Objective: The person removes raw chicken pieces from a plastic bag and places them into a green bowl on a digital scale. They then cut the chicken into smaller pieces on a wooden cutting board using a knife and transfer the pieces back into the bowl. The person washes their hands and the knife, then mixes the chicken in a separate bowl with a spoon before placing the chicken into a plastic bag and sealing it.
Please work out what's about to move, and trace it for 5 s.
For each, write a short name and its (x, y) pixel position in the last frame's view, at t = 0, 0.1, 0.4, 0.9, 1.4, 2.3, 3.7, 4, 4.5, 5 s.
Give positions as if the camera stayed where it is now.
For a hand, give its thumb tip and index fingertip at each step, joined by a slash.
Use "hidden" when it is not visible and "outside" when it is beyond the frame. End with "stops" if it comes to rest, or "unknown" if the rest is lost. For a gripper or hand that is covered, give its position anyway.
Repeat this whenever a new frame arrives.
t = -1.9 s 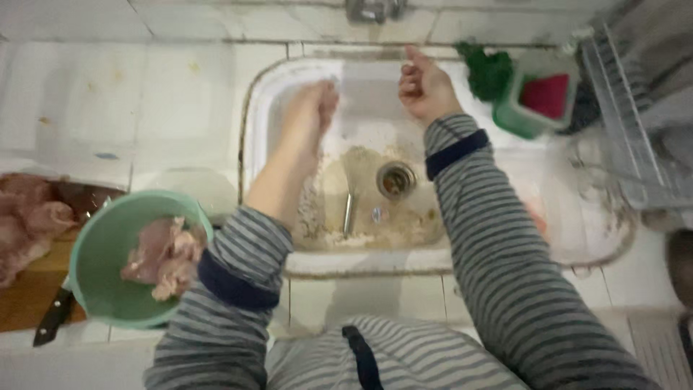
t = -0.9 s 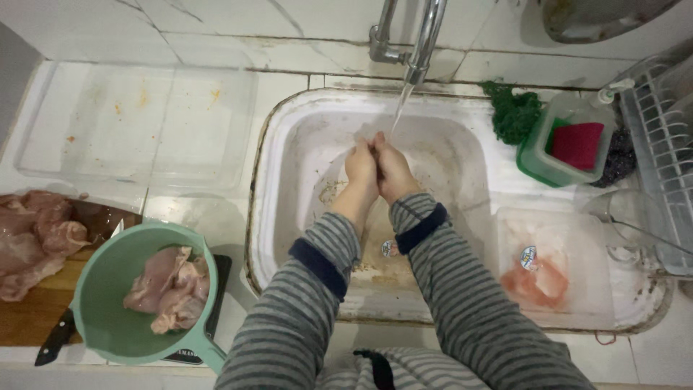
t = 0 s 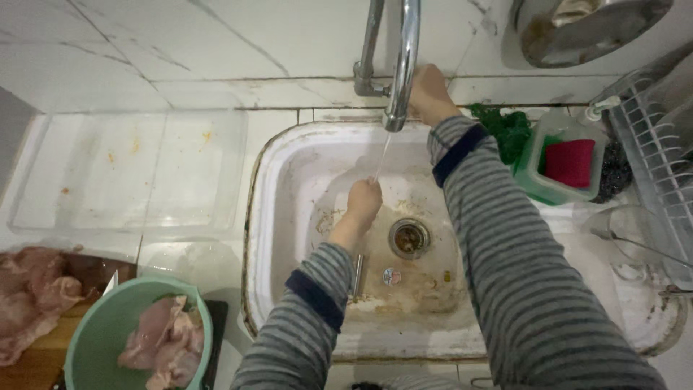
left hand: (374, 181)/(379, 194) (377, 187)/(382, 188) (368, 225)/(362, 213) (364, 209)/(362, 177) unknown
right hand: (394, 80)/(395, 83) (400, 70)/(395, 77) (385, 217)/(388, 219) (371, 256)/(375, 251) outside outside outside outside outside outside

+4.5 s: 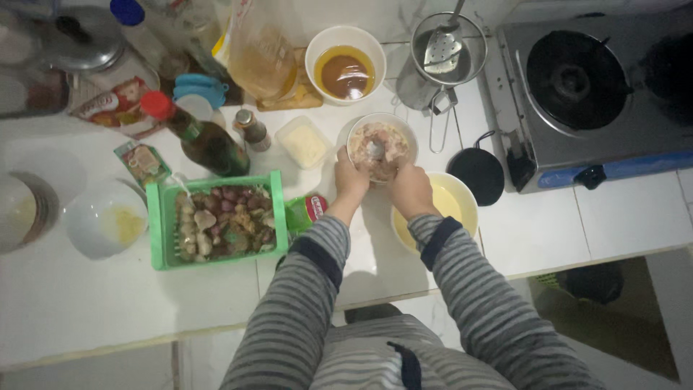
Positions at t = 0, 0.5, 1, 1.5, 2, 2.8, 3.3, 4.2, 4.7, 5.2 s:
small white bowl of chopped chicken: (381, 147) (359, 183) (352, 219) (353, 220) stops
metal spoon: (381, 156) (380, 165) (356, 245) (365, 218) (361, 251) (368, 236) (372, 246) (371, 237) (361, 236) (367, 235)
left hand: (362, 160)/(342, 142) (335, 196)/(320, 177) (331, 233)/(320, 213) stops
right hand: (393, 169)/(392, 165) (400, 184)/(400, 176) (377, 265)/(371, 243) (373, 234)/(378, 228) (375, 276)/(370, 254) (385, 235)/(385, 233) (376, 252)/(381, 242) (378, 243)/(380, 239) (377, 235)/(381, 237) (371, 239)/(376, 237)

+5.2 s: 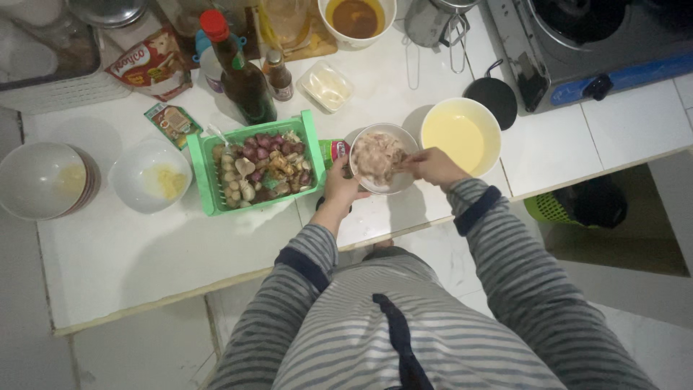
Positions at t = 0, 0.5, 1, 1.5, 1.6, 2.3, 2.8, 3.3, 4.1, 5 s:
metal spoon: (400, 165) (410, 161) (385, 168) (391, 152) (394, 155) (403, 154) (405, 174) (409, 151) (392, 181) (402, 173)
right hand: (404, 168)/(406, 168) (413, 161)/(413, 159) (392, 174)/(393, 165) (409, 159)/(412, 161) (411, 164)/(413, 165) (425, 157)/(420, 159) (411, 176)/(412, 172) (415, 150)/(420, 151) (410, 191)/(402, 183) (405, 174)/(405, 171)

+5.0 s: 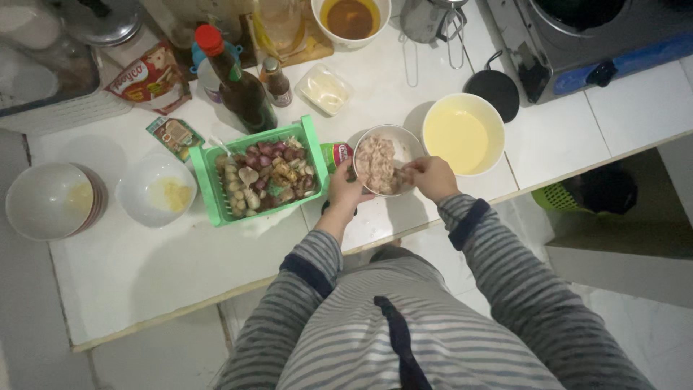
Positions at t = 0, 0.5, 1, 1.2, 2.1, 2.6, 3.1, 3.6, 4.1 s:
right hand: (408, 175)/(408, 171) (426, 173)/(422, 168) (415, 175)/(408, 168) (413, 177)/(412, 172) (402, 179)/(405, 173) (425, 165)/(419, 166) (415, 177)/(413, 174) (409, 170)/(409, 162) (420, 167)/(422, 166)

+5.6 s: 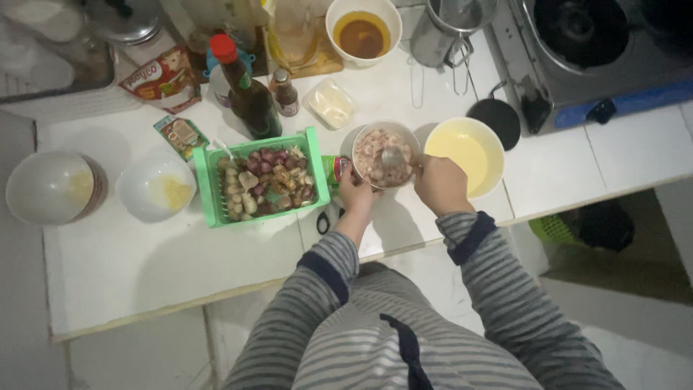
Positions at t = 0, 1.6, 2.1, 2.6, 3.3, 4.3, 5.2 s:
metal spoon: (402, 161) (72, 197) hidden hidden hidden hidden hidden
left hand: (369, 178)/(354, 161) outside outside outside outside outside outside
right hand: (415, 172)/(413, 169) (89, 199)/(96, 194) (18, 207)/(21, 191) unknown

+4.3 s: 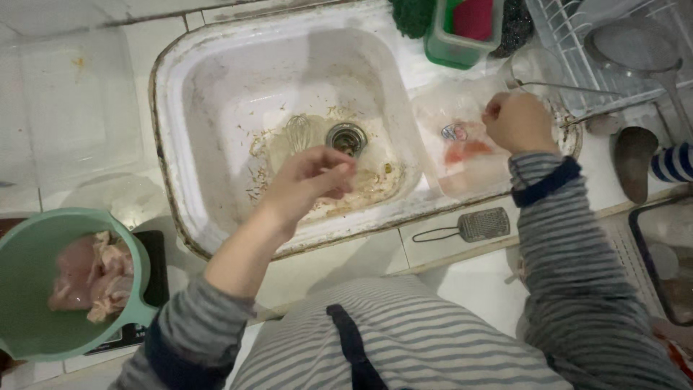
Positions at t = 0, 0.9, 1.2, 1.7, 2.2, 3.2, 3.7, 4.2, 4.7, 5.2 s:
clear plastic bag with oval sticker: (468, 139) (290, 109) (283, 112) (270, 103) (226, 112) (82, 194) outside outside outside outside
handful of raw chicken pieces: (92, 276) (92, 276) (92, 276) (92, 276) (92, 276) (87, 277) (95, 273) (96, 267) (7, 190) (117, 192)
left hand: (347, 170)/(352, 167) (259, 113)/(259, 110) (248, 101)/(249, 99) (231, 80)/(221, 84) (183, 113)/(149, 93) unknown
right hand: (487, 117)/(492, 113) (326, 109)/(325, 105) (314, 123)/(313, 120) (308, 118)/(305, 117) (278, 92)/(277, 94) (90, 303)/(75, 275) (92, 309)/(78, 292) (103, 308)/(72, 306) outside (27, 191)/(26, 168)

